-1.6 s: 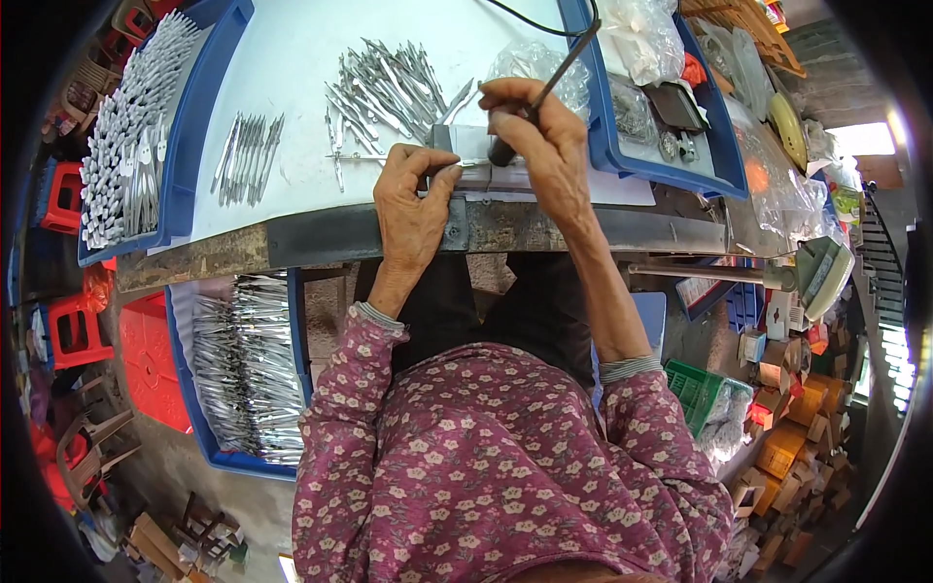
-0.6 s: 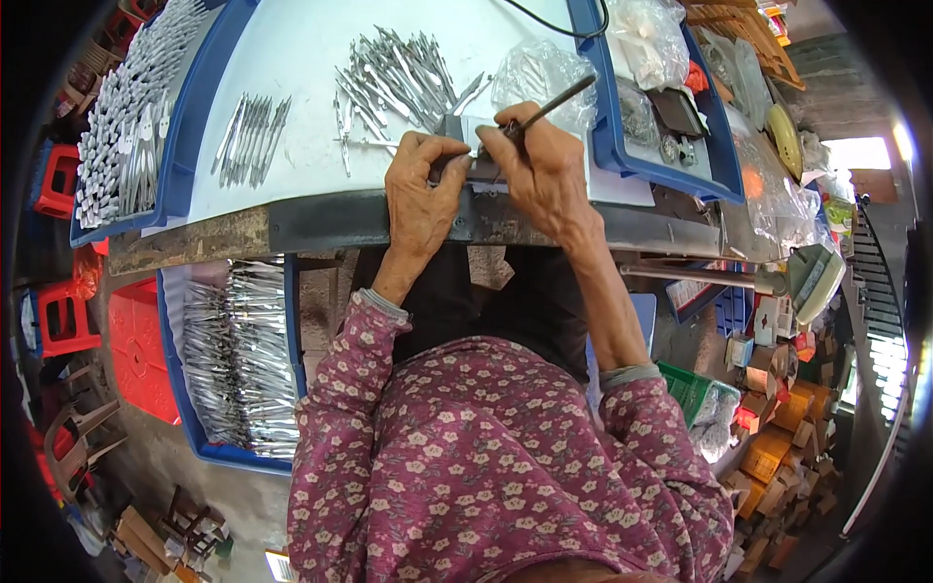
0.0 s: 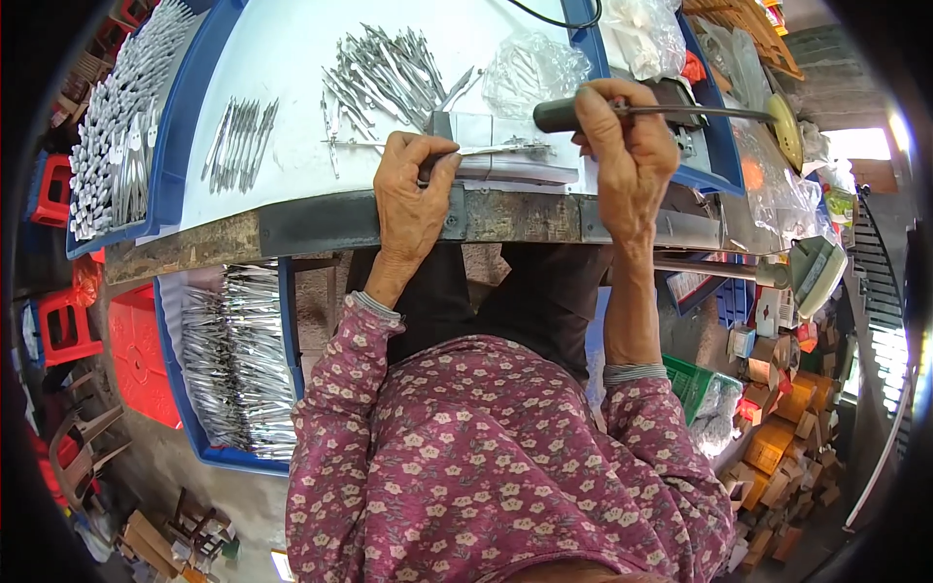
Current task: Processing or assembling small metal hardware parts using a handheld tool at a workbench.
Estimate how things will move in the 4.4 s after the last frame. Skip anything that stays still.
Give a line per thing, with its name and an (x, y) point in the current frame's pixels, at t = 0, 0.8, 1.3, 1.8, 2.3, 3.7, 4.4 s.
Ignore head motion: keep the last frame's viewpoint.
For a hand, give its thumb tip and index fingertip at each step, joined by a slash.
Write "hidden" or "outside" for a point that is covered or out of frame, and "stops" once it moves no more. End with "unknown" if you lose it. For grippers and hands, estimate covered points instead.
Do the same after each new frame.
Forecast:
black-handled tool with long metal shaft: (641, 111) (600, 113) (609, 143) (614, 149) (600, 136) (596, 135) (533, 68)
slim silver metal part: (488, 149) (487, 149) (496, 148) (424, 129) (259, 145) hidden hidden
slim silver metal part: (367, 144) (367, 144) (367, 144) (367, 144) (367, 144) (385, 143) (403, 122)
left hand: (454, 158)/(452, 151) (452, 160)/(448, 152) (479, 156)/(480, 140) (413, 138)/(410, 131) (261, 156)/(256, 151) (380, 147)/(384, 138) (395, 132)/(396, 127)
right hand: (583, 98)/(586, 93) (540, 116)/(554, 114) (552, 139)/(561, 140) (566, 144)/(574, 144) (557, 133)/(564, 134) (555, 132)/(566, 132) (545, 87)/(539, 76)

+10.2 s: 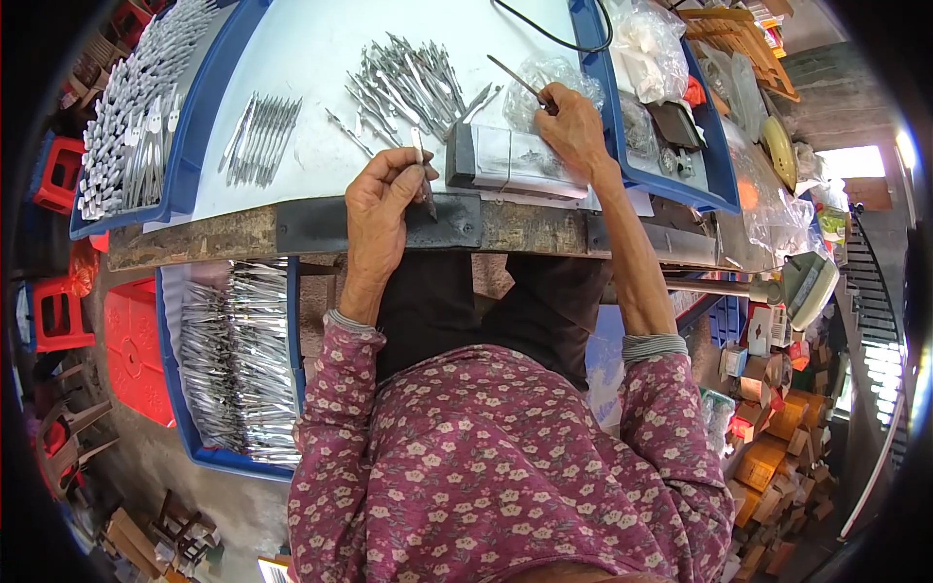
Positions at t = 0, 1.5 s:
black-handled tool with long metal shaft: (536, 95) (570, 143)
slim silver metal part: (424, 173) (485, 182)
left hand: (416, 168)/(422, 155) (476, 168)/(488, 161)
right hand: (545, 115)/(547, 103) (573, 167)/(573, 160)

